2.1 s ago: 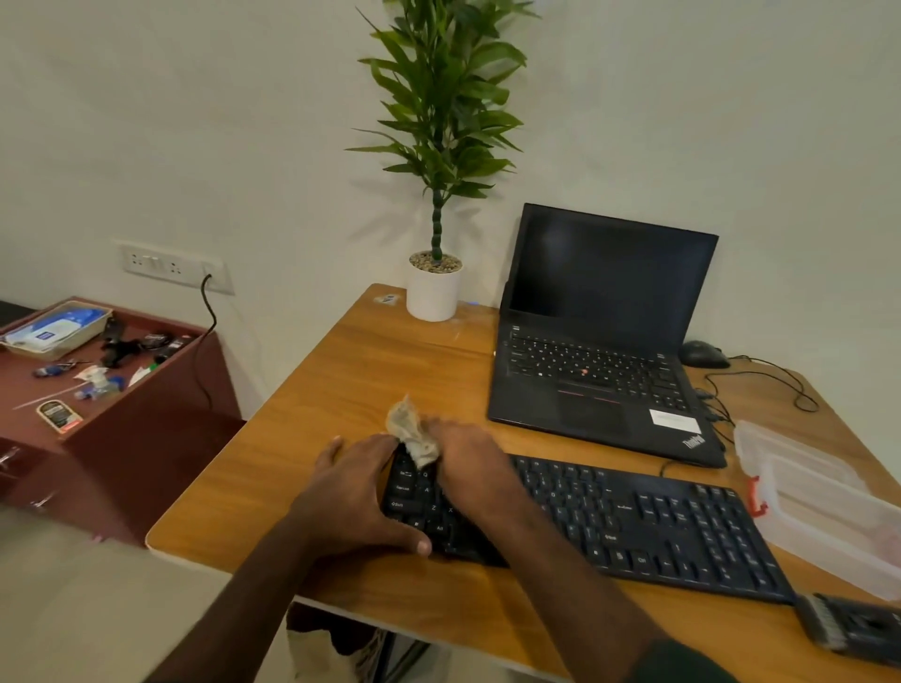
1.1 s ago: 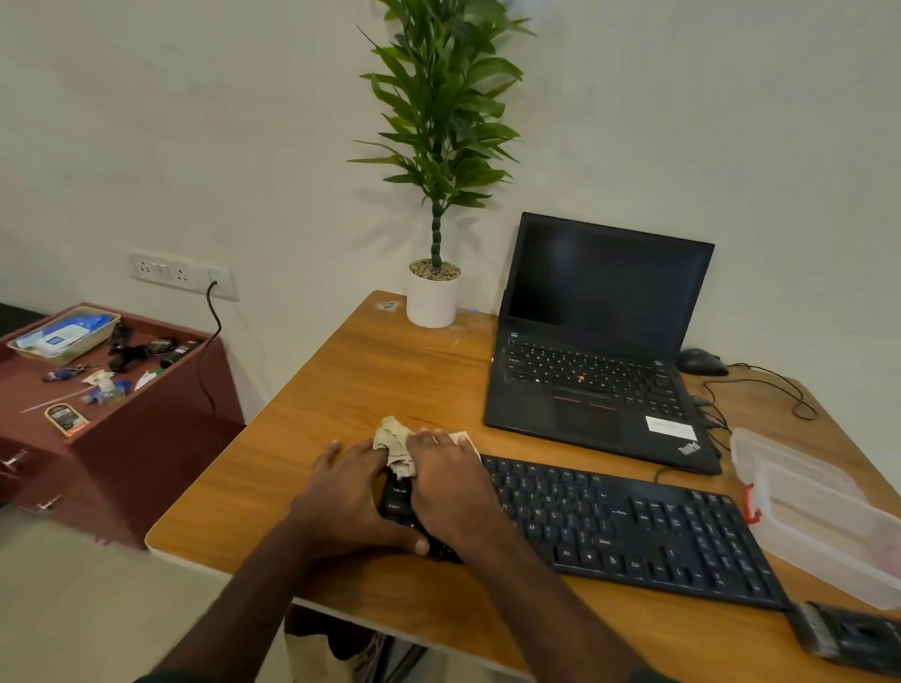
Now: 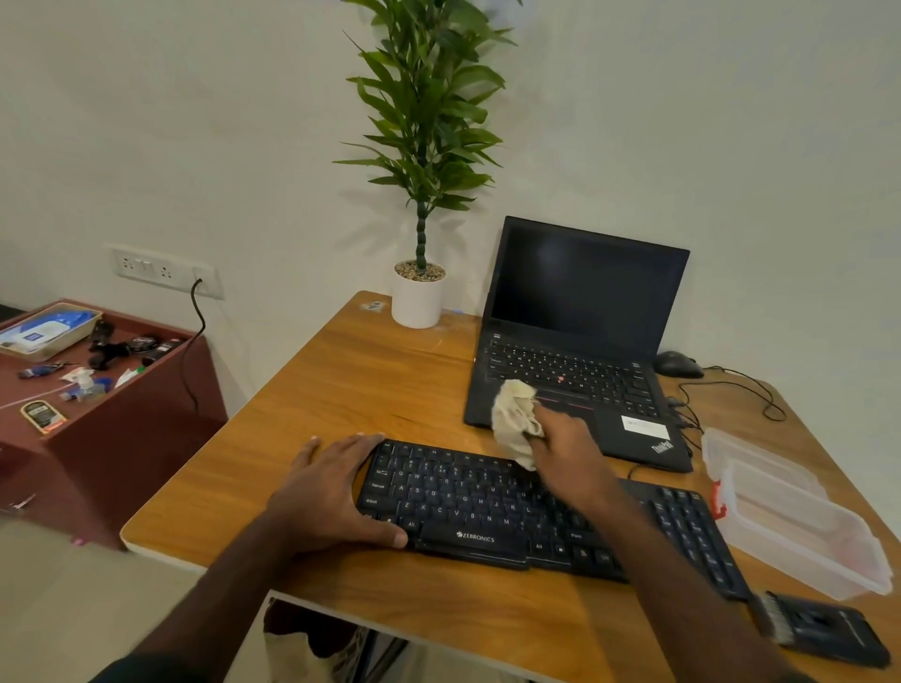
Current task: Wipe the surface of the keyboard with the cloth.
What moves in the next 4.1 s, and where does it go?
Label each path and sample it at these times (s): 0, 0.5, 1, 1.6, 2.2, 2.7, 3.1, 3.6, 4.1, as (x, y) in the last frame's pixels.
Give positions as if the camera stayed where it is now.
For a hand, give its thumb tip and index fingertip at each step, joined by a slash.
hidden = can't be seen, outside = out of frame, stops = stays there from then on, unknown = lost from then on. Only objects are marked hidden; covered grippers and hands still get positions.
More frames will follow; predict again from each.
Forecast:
beige cleaning cloth: (515, 418) (501, 480) (569, 483) (592, 493) (565, 492) (635, 502) (585, 487) (631, 487) (669, 455)
left hand: (405, 535)/(383, 427) (406, 534)/(386, 427) (407, 534)/(385, 427) (404, 534)/(386, 426) (537, 571)/(500, 468) (534, 567)/(497, 467) (533, 554)/(496, 456) (528, 554)/(490, 466) (528, 554)/(487, 473)
right hand: (533, 431)/(514, 424) (553, 490)/(495, 447) (603, 491)/(561, 475) (636, 517)/(589, 459) (604, 518)/(562, 461) (660, 520)/(636, 484) (616, 510)/(584, 475) (651, 518)/(642, 478) (674, 476)/(660, 448)

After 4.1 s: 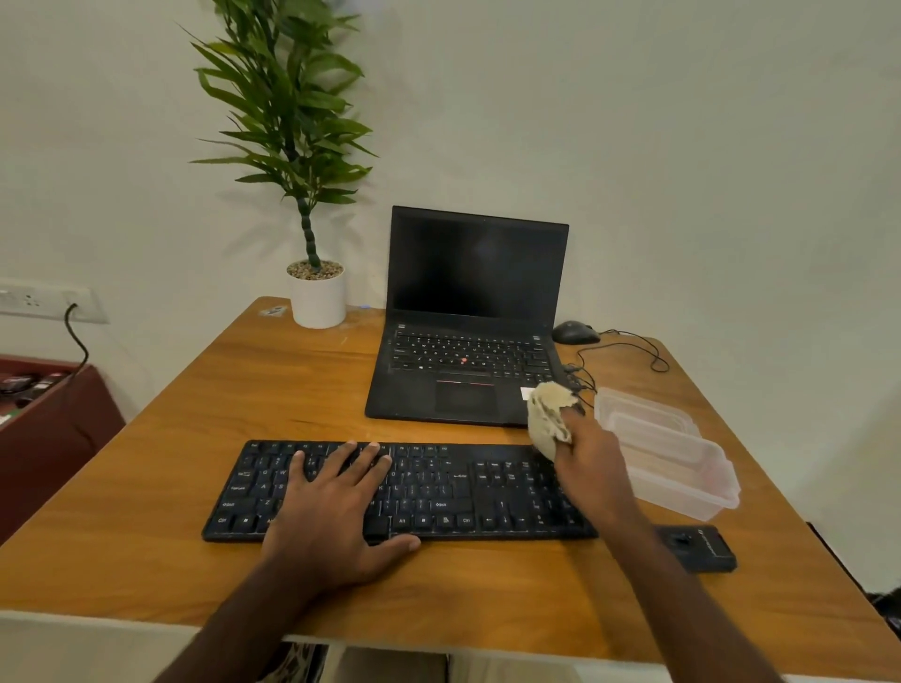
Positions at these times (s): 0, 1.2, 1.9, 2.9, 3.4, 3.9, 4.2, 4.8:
beige cleaning cloth: (549, 417) (261, 462) (238, 485) (260, 492) (387, 395) (352, 480) (295, 497) (408, 457)
left hand: (419, 534)/(384, 463) (280, 536)/(258, 438) (278, 541)/(278, 447) (270, 530)/(254, 434) (281, 535)/(257, 433) stops
right hand: (554, 435)/(543, 411) (268, 511)/(268, 434) (249, 495)/(242, 512) (250, 507)/(247, 457) (387, 396)/(377, 381) (352, 506)/(345, 443) (285, 512)/(284, 465) (412, 475)/(408, 434)

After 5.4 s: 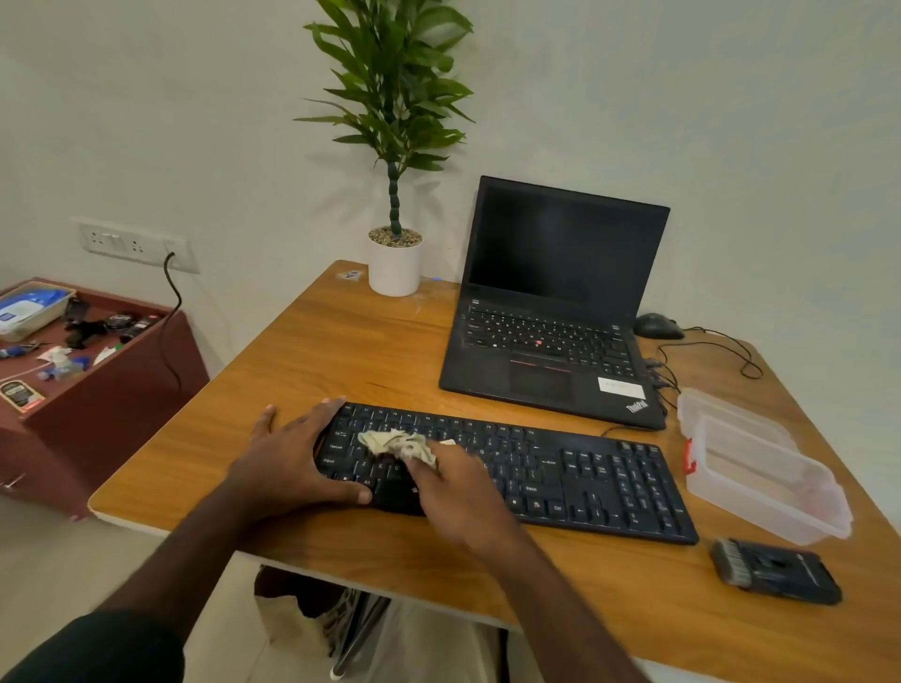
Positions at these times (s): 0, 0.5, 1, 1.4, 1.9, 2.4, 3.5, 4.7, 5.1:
beige cleaning cloth: (400, 446) (600, 368) (504, 470) (513, 437) (571, 440) (586, 438) (661, 461) (658, 413) (616, 472)
left hand: (369, 492)/(344, 390) (470, 513)/(434, 408) (478, 509)/(434, 416) (473, 508)/(433, 418) (469, 499)/(433, 413) stops
right hand: (410, 447)/(399, 448) (595, 388)/(588, 374) (507, 494)/(496, 435) (524, 432)/(508, 436) (559, 463)/(559, 412) (611, 424)/(601, 415) (697, 446)/(675, 435) (663, 450)/(659, 418) (619, 490)/(619, 462)

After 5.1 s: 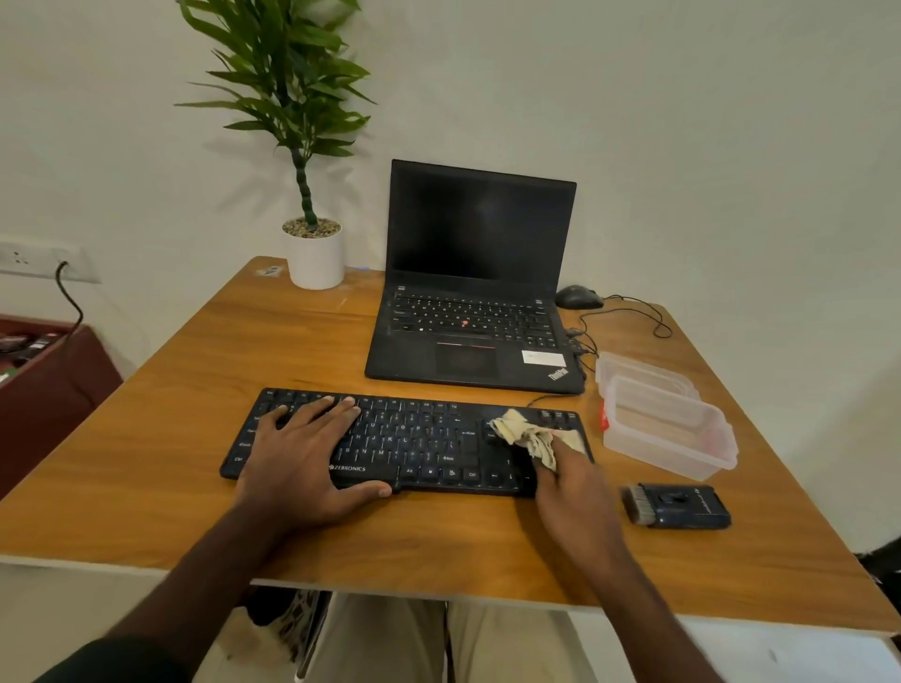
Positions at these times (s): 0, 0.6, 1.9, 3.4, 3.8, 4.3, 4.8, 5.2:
beige cleaning cloth: (534, 437) (503, 422) (257, 464) (388, 488) (449, 457) (498, 400) (415, 478) (477, 478)
left hand: (389, 480)/(353, 407) (286, 495)/(263, 394) (266, 488)/(268, 397) (275, 478)/(264, 396) (277, 475)/(265, 394) (370, 471)/(339, 391) stops
right hand: (536, 453)/(537, 427) (511, 433)/(508, 414) (291, 487)/(239, 454) (413, 513)/(371, 466) (466, 466)/(448, 449) (498, 409)/(498, 384) (443, 586)/(406, 505) (497, 500)/(477, 444)

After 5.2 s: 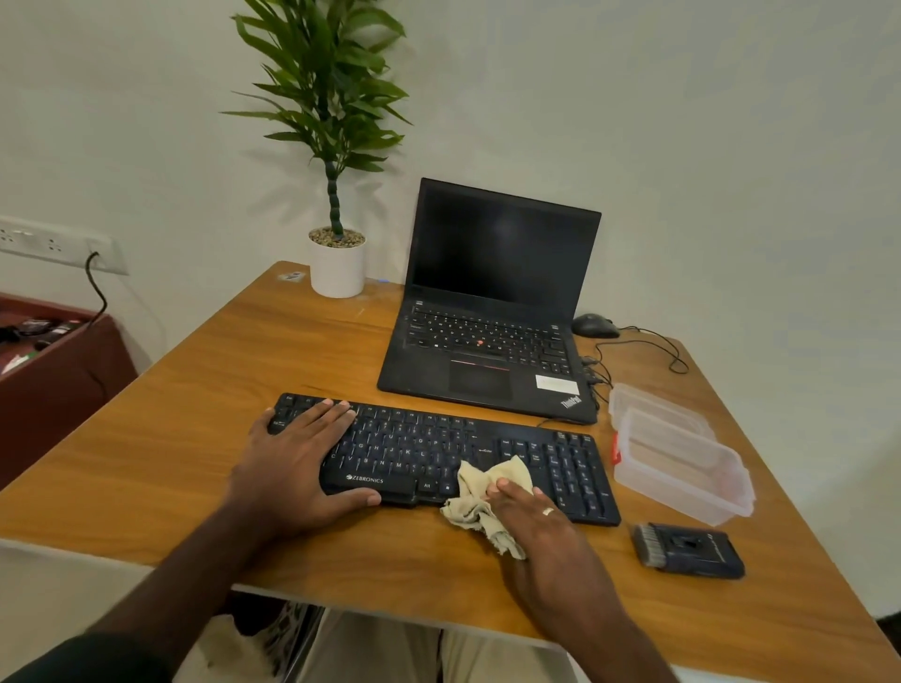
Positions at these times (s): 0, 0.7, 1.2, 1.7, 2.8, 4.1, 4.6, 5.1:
beige cleaning cloth: (484, 503) (485, 463) (503, 506) (607, 421) (570, 459) (506, 477) (497, 480) (531, 495)
left hand: (378, 489)/(350, 405) (379, 488)/(351, 405) (378, 488)/(351, 404) (378, 487)/(352, 403) (376, 488)/(350, 405) (376, 490)/(350, 409) (377, 487)/(351, 409) (439, 478)/(410, 424)
right hand: (503, 527)/(487, 467) (502, 488)/(485, 430) (527, 537)/(495, 488) (616, 438)/(618, 405) (583, 495)/(572, 447) (515, 512)/(515, 464) (524, 462)/(515, 445) (534, 484)/(556, 455)

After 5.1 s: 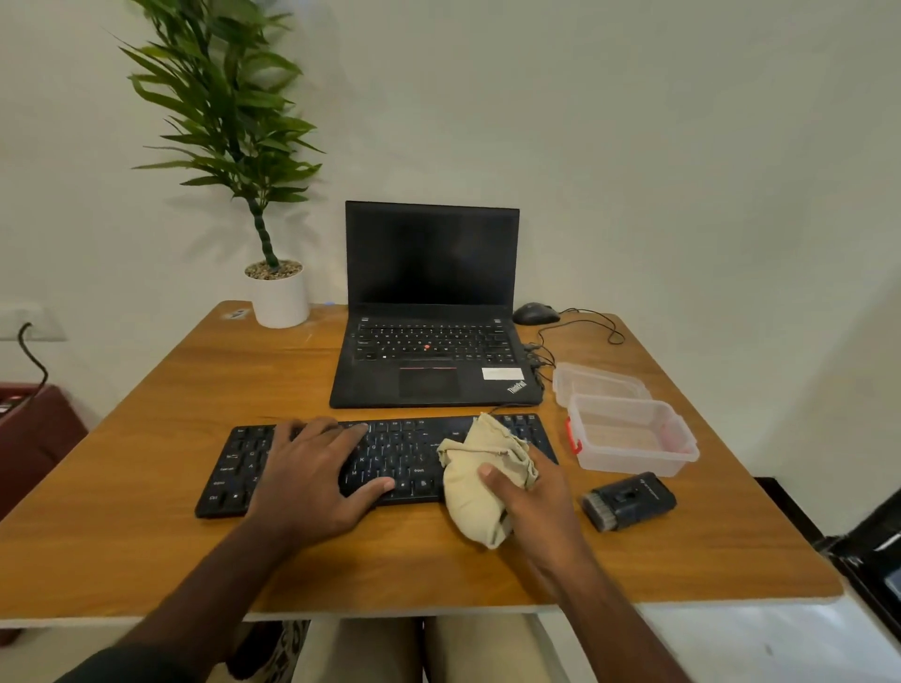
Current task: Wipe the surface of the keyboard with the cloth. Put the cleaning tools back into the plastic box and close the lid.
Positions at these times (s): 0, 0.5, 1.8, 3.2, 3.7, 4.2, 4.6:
beige cleaning cloth: (483, 477) (531, 498) (539, 537) stops
black external keyboard: (383, 462) (377, 464) (414, 448) (430, 436) (431, 438) stops
left hand: (389, 477)/(359, 433) (475, 480)/(452, 441) (283, 409)/(282, 433) (330, 484)/(289, 420) (332, 484)/(284, 422) (345, 463)/(302, 417) (431, 456)/(410, 426)
right hand: (476, 464)/(497, 435) (544, 529)/(530, 494) (543, 455)/(564, 427) (549, 463)/(568, 423) (550, 466)/(569, 427) (556, 456)/(570, 432) (556, 505)/(557, 488)

